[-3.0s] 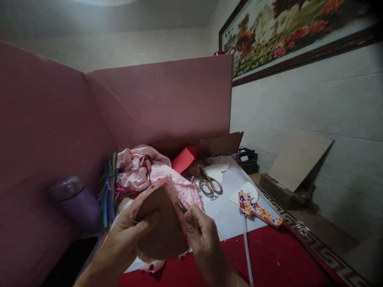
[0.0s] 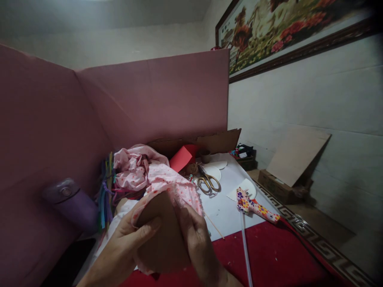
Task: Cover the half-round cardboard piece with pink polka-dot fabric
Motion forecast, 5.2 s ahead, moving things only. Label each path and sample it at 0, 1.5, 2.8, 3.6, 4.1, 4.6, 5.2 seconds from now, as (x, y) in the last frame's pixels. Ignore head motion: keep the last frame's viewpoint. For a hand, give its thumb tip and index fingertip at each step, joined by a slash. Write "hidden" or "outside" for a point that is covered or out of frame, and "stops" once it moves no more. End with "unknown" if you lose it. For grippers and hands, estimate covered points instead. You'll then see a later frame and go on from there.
half-round cardboard with pink polka-dot fabric: (161, 230) (164, 231) (164, 234) (167, 231) (167, 232) (169, 235) (168, 236)
black thread snips: hidden (182, 207) (183, 207) (184, 204) (186, 203) stops
left hand: (162, 216)/(161, 194) (164, 217)/(163, 193) (165, 219)/(166, 195) (168, 218)/(169, 194) (169, 219)/(169, 195) (170, 222)/(171, 201) (169, 222)/(171, 201)
right hand: (181, 207)/(181, 226) (183, 209)/(185, 229) (185, 209)/(180, 226) (189, 205)/(182, 222) (190, 203)/(184, 221) (192, 201)/(184, 218) (191, 204)/(185, 222)

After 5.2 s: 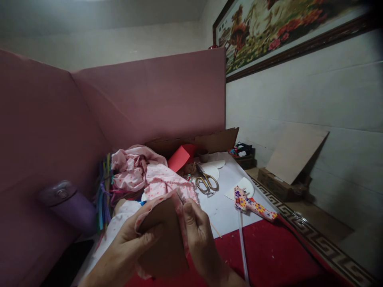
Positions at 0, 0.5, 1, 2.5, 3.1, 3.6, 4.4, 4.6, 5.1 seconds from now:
half-round cardboard with pink polka-dot fabric: (162, 236) (162, 235) (163, 236) (165, 235) (165, 234) (141, 229) (131, 231) (130, 231) (128, 233)
black thread snips: (182, 200) (182, 202) (183, 198) (184, 195) (186, 194) (202, 210) (210, 207) (210, 209) (213, 211)
left hand: (163, 222)/(165, 201) (163, 221)/(165, 198) (164, 222)/(166, 199) (167, 224)/(171, 199) (167, 222)/(170, 201) (141, 214)/(142, 195) (132, 213)/(134, 197) (132, 216)/(133, 198) (131, 216)/(131, 200)
right hand: (186, 204)/(181, 222) (186, 205)/(178, 219) (185, 202)/(181, 219) (187, 197)/(184, 215) (191, 194)/(187, 213) (198, 196)/(197, 218) (211, 210)/(209, 212) (212, 213)/(210, 211) (216, 209)/(215, 209)

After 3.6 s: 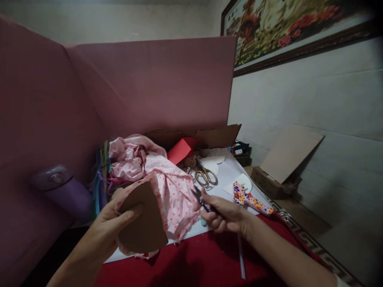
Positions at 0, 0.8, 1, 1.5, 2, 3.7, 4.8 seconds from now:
half-round cardboard with pink polka-dot fabric: (143, 218) (132, 219) (130, 220) (128, 221) (130, 220) stops
black thread snips: (203, 203) (209, 199) (209, 202) (212, 203) (194, 204) (322, 195) (172, 250)
left hand: (143, 203)/(144, 184) (133, 202)/(134, 186) (132, 204)/(133, 187) (132, 205)/(131, 189) (132, 206)/(132, 189) (134, 209)/(134, 189) (133, 209)/(133, 189)
right hand: (200, 188)/(198, 209) (210, 202)/(208, 205) (211, 205)/(209, 204) (214, 202)/(214, 202) (194, 207)/(193, 208) (308, 196)/(312, 201) (188, 252)/(175, 247)

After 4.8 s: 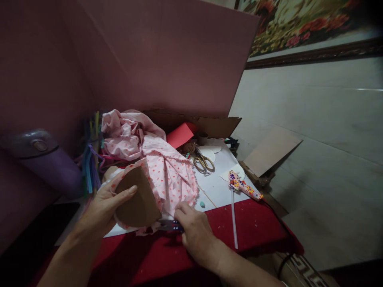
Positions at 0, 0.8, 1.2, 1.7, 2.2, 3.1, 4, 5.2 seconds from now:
half-round cardboard with pink polka-dot fabric: (137, 198) (136, 191) (122, 191) (139, 202) (160, 205) (169, 212) (165, 207) (194, 204)
black thread snips: (174, 226) (188, 197) (194, 185) (194, 182) (192, 175) (204, 168) (198, 172) (248, 167)
large pink polka-dot cloth: (157, 155) (157, 155) (154, 157) (153, 147) stops
left hand: (139, 185)/(137, 166) (135, 180)/(132, 161) (120, 177)/(116, 157) (140, 188)/(141, 165) (160, 196)/(165, 173) (173, 200)/(180, 177) (171, 198)/(176, 164) (154, 210)/(203, 201)

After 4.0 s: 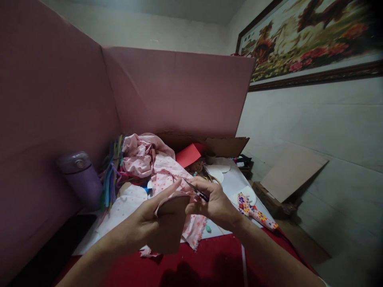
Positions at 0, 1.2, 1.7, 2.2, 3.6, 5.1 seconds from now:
half-round cardboard with pink polka-dot fabric: (169, 222) (195, 223) (177, 217) (173, 195) (143, 181) (147, 182)
black thread snips: (199, 192) (246, 190) (238, 188) (218, 202) (193, 218) (195, 219)
left hand: (175, 214)/(181, 184) (158, 219)/(197, 218) unknown
right hand: (182, 208)/(183, 195) (223, 194)/(230, 199) (214, 195)/(221, 200) (199, 198)/(203, 203) (199, 205)/(182, 223) (200, 207)/(188, 228)

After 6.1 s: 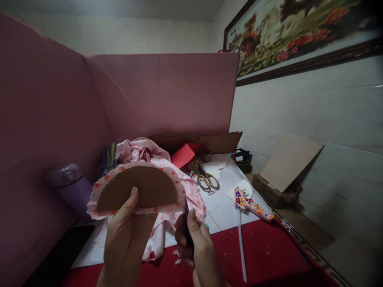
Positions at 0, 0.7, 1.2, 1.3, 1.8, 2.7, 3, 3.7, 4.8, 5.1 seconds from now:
half-round cardboard with pink polka-dot fabric: (137, 189) (138, 190) (140, 190) (141, 190) (142, 191) (142, 192) (141, 192) (144, 194) stops
black thread snips: (187, 219) (187, 217) (188, 212) (188, 213) (188, 215) (191, 216) (190, 216) (191, 211) stops
left hand: (137, 190)/(133, 173) (140, 192)/(135, 174) (141, 192)/(135, 174) (141, 192)/(137, 174) (141, 194)/(135, 175) (142, 195)/(136, 176) (141, 194)/(136, 176) (145, 195)/(138, 176) (145, 194)/(143, 175) (147, 194)/(144, 176)
right hand: (192, 206)/(180, 228) (192, 208)/(182, 228) (190, 207)/(188, 229) (191, 207)/(187, 230) (191, 205)/(188, 229) (195, 206)/(188, 226) (196, 207)/(184, 221) (194, 202)/(185, 216) (198, 207)/(192, 226) (196, 205)/(188, 221)

